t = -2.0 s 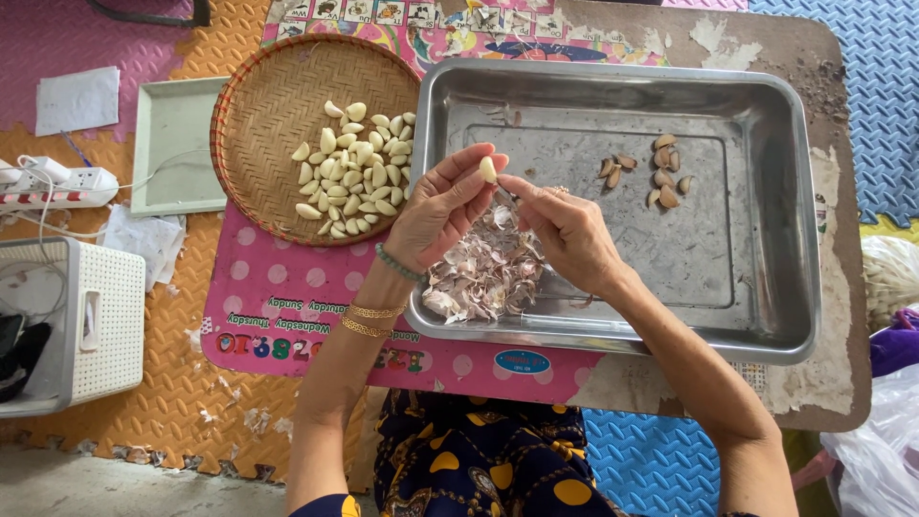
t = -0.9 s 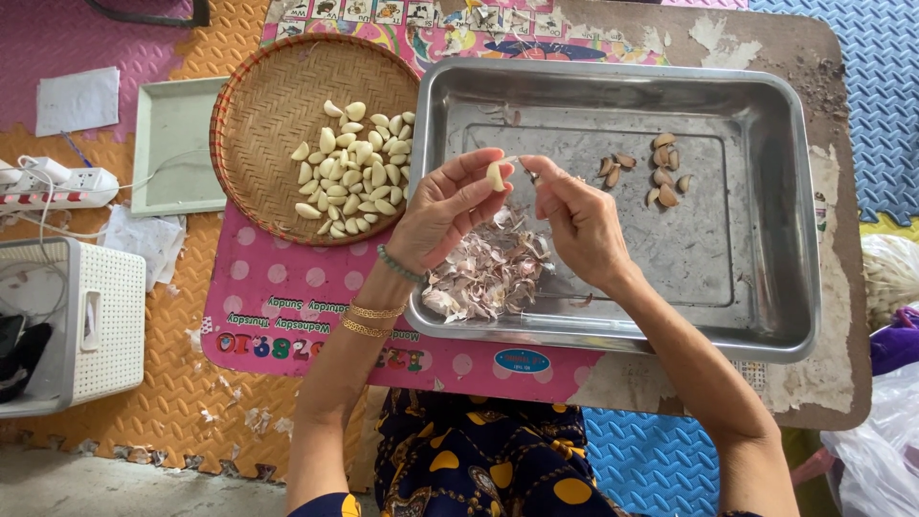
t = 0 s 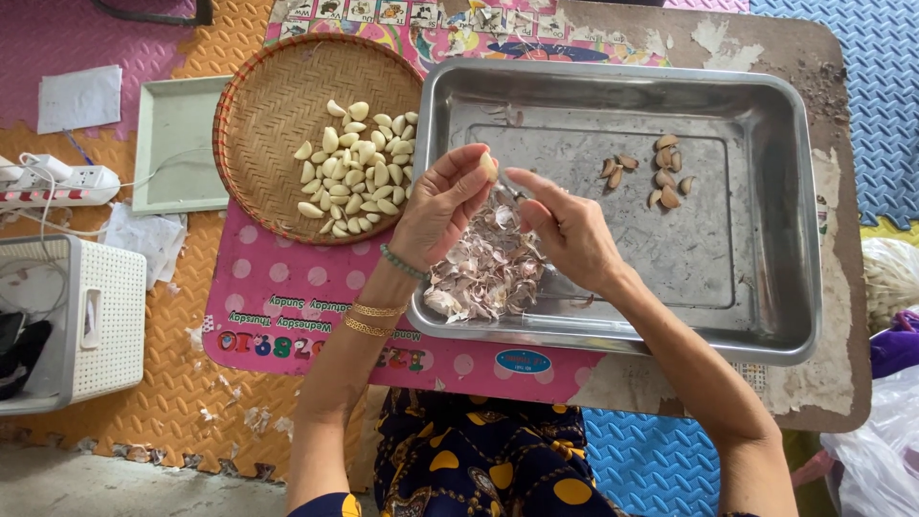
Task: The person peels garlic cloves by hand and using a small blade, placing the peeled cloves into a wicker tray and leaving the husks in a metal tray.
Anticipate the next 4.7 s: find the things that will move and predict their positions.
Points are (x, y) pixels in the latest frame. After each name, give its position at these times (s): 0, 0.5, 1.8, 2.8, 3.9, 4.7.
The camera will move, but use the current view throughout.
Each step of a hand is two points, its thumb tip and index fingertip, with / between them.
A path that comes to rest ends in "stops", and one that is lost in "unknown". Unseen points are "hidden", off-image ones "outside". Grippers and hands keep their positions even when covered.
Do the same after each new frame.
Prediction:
small black-handled knife: (517, 194) (517, 195) (518, 197) (519, 195) (520, 198) (544, 236)

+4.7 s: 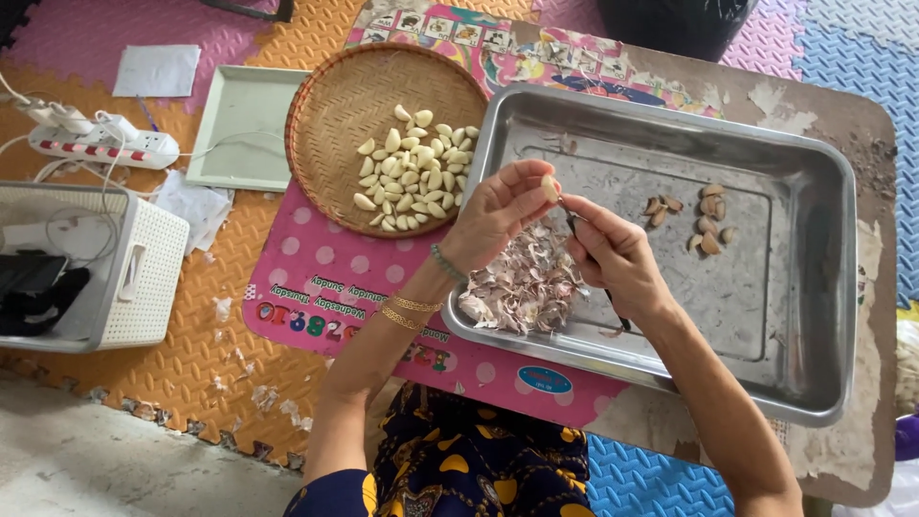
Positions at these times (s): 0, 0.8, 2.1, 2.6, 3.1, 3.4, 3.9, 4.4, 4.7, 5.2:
small black-handled knife: (592, 260) (610, 252) (572, 211) (572, 206) (573, 207) (574, 210) (574, 209) (568, 214) (568, 213) (583, 210)
left hand: (545, 192)/(548, 166) (540, 205)/(555, 185) (538, 190)/(542, 168) (542, 187)/(544, 167) stops
right hand: (584, 226)/(568, 199) (600, 209)/(588, 183) (578, 219)/(568, 189) (578, 216)/(566, 186) (577, 216)/(563, 189) (579, 217)/(564, 189) (581, 216)/(568, 191) (574, 218)/(561, 197) (575, 218)/(563, 196) (590, 214)/(579, 189)

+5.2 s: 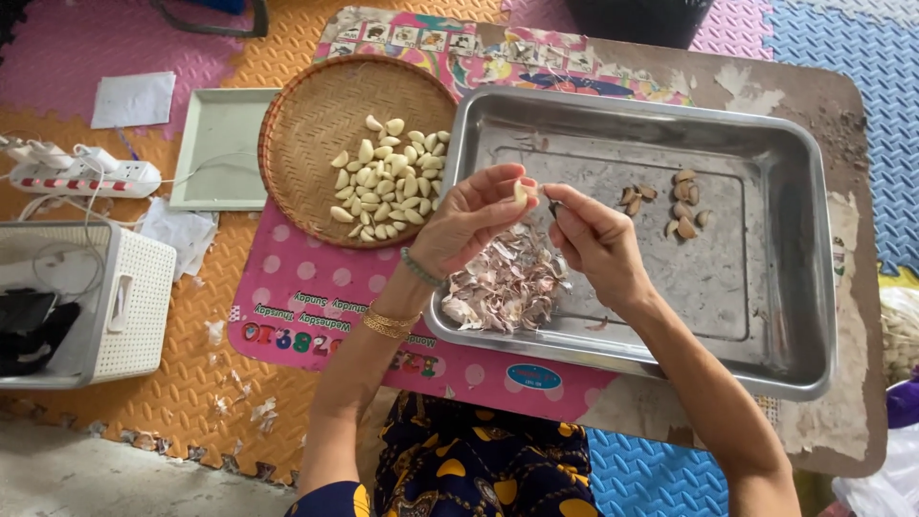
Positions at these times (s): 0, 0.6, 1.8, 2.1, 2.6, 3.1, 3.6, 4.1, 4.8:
small black-handled knife: (556, 210) (610, 235) (553, 218) (555, 217) (577, 259) (576, 257) (558, 243) (591, 263) (639, 193)
pale garlic clove: (520, 191) (523, 200) (523, 198) (524, 201) (525, 204) (521, 196) (524, 175) (534, 131) (402, 132)
left hand: (518, 206)/(520, 169) (515, 215)/(526, 179) (527, 214)/(522, 189) (528, 218)/(522, 190) (525, 215)/(525, 190) (514, 204)/(524, 181) (527, 181)/(536, 163) (546, 148)/(559, 127) (427, 187)/(423, 157)
right hand: (563, 213)/(550, 189) (605, 187)/(585, 162) (561, 223)/(544, 198) (560, 220)/(544, 198) (567, 222)/(546, 199) (568, 218)/(548, 188) (528, 258)/(531, 211) (535, 256)/(548, 252) (610, 189)/(627, 197)

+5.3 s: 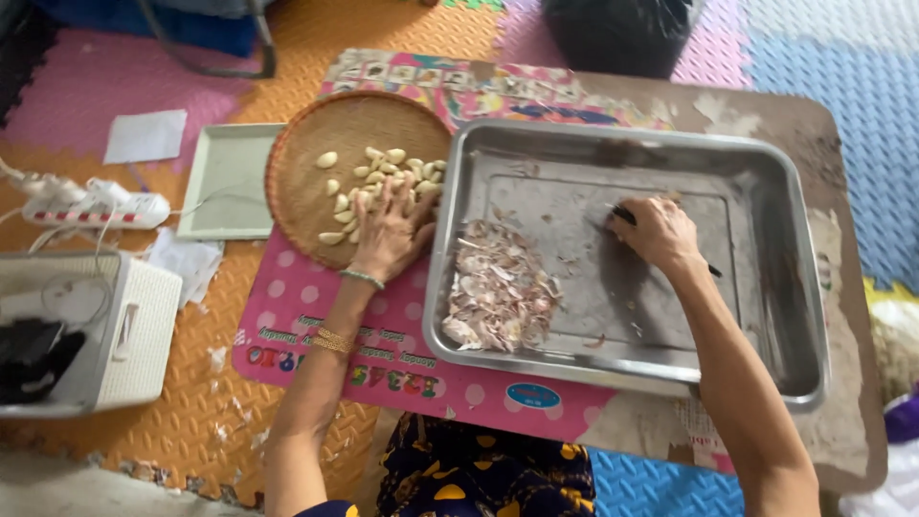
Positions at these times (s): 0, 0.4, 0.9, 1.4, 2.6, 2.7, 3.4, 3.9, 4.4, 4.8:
small black-handled knife: (661, 238) (663, 239) (559, 222) (559, 237) (523, 232) (523, 233) (521, 236) (524, 232) (521, 231) (531, 240)
small brown-skinned garlic clove: hidden hidden (523, 208) (520, 217) (493, 208) (494, 209) (496, 210) (509, 217) stops
left hand: (438, 225)/(437, 193) (425, 208)/(415, 184) (527, 235)/(520, 197) (506, 221)/(507, 203) (491, 211)/(493, 192) (493, 212)/(493, 197) (498, 215)/(493, 197) (511, 231)/(505, 210) stops
right hand: (614, 223)/(621, 219) (623, 225)/(620, 209) (519, 212)/(528, 204) (527, 214)/(525, 224) (533, 240)/(516, 215) stops

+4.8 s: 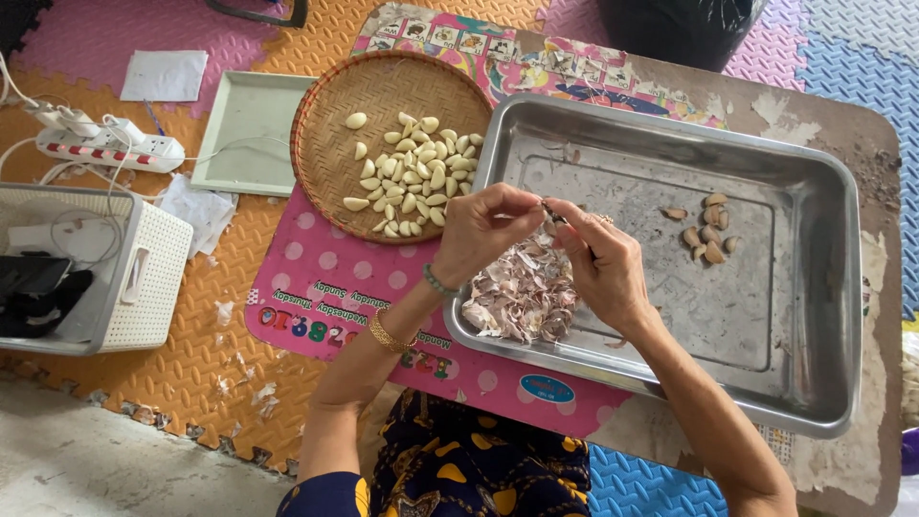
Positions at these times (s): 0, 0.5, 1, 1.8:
small black-handled knife: (567, 230) (564, 223) (563, 222) (581, 256)

